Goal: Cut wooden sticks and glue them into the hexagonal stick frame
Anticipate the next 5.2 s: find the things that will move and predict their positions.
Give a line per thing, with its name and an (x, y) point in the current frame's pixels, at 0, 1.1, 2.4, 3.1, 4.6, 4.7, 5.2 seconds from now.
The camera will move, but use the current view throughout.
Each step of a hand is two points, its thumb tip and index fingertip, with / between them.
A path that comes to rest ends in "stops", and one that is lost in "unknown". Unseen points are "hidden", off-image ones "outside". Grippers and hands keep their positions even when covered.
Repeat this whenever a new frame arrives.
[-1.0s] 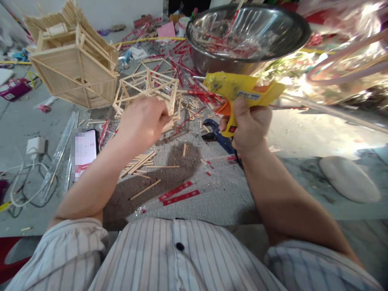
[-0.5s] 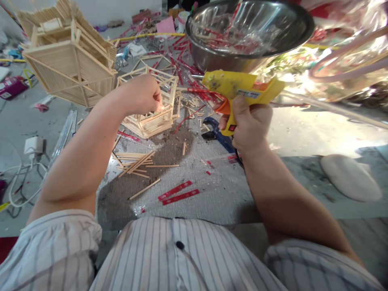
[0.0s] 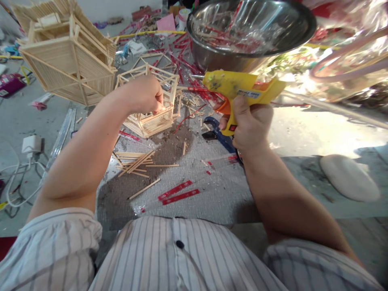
yellow hot glue gun: (238, 89) (237, 90) (238, 89) (241, 86) (243, 85) (243, 84) (233, 95)
open hexagonal stick frame: (152, 105) (152, 105) (152, 105) (146, 102) (143, 105) stops
left hand: (159, 108)/(157, 111) (163, 107)/(158, 111) (156, 101)/(144, 107) (150, 133)/(145, 137) (119, 138)/(117, 136) (129, 147)/(129, 147) (164, 171)/(168, 166)
right hand: (236, 97)/(228, 100) (233, 98)/(226, 103) (234, 98)/(229, 98) (248, 92)/(229, 95) (253, 87)/(231, 95) (252, 88)/(232, 95) (240, 89)/(225, 97)

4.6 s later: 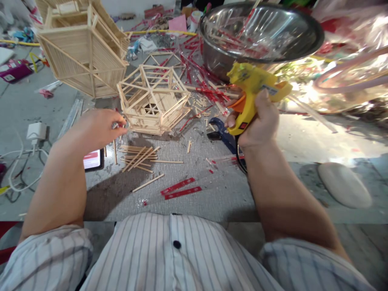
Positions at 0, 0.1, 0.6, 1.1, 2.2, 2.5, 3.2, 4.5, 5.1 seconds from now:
yellow hot glue gun: (255, 86) (255, 85) (241, 96) (252, 90) (255, 86) (253, 87) (252, 87) (231, 100) (236, 97)
left hand: (126, 129)/(124, 128) (136, 140)/(135, 140) (168, 166)/(171, 162) (192, 147)/(196, 140) (215, 138)/(205, 119) (213, 112)/(198, 98) (216, 111)/(210, 100) (189, 137)/(190, 139) (188, 135)/(189, 136)
right hand: (265, 88)/(242, 95) (263, 89)/(242, 95) (250, 90)/(233, 98) (260, 86)/(243, 94) (273, 79)/(245, 95) (268, 82)/(247, 96) (262, 85)/(242, 98) (230, 95)/(222, 105) (237, 92)/(227, 102)

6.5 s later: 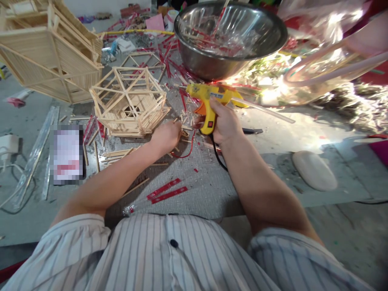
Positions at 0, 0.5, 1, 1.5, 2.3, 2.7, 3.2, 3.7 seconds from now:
yellow hot glue gun: (210, 97) (211, 96) (192, 109) (182, 117) stops
left hand: (180, 131)/(177, 132) (174, 132)/(175, 134) (168, 149)/(170, 150) (158, 159)/(160, 162) (160, 158)/(160, 161) (162, 158)/(161, 161) (161, 158)/(160, 162) (158, 157)/(161, 161)
right hand: (212, 92)/(204, 103) (208, 96)/(202, 104) (194, 115)/(188, 123) (179, 124)/(178, 132) (177, 124)/(178, 133) (178, 125)/(179, 137) stops

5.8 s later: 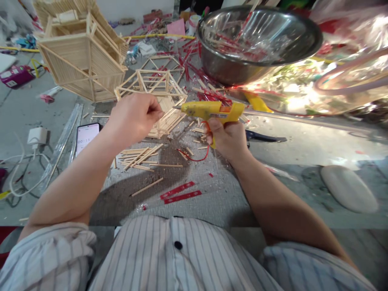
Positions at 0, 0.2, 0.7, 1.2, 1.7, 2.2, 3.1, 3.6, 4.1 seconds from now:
yellow hot glue gun: (214, 112) (225, 105) stops
right hand: (208, 118)/(207, 131) (220, 111)/(213, 127) (221, 112)/(213, 126) (221, 112)/(215, 123) (219, 112)/(213, 122) (220, 112)/(214, 123) stops

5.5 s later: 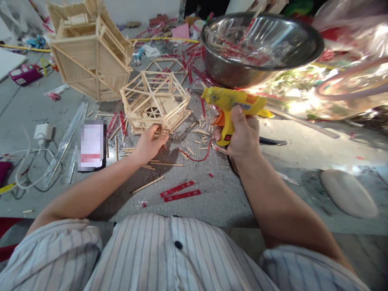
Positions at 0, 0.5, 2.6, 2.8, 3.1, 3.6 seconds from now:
left hand: (167, 137)/(168, 131) (161, 145)/(163, 142) unknown

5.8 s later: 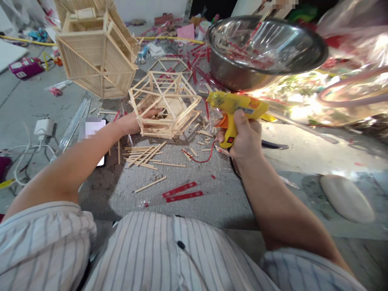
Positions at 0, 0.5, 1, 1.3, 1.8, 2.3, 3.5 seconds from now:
yellow hot glue gun: (235, 107) (233, 107) (233, 110) (231, 112) (228, 115) stops
left hand: (152, 126)/(152, 116) (145, 124)/(149, 126) (120, 123)/(126, 123) (95, 113)/(101, 113) (128, 150)/(124, 127) (108, 140)/(86, 116) (127, 123)/(128, 125)
right hand: (238, 110)/(226, 115) (235, 111)/(226, 115) (234, 113)/(226, 116) (230, 115)/(223, 116) (226, 118)/(221, 118) (229, 115)/(222, 118) (227, 117)/(221, 119)

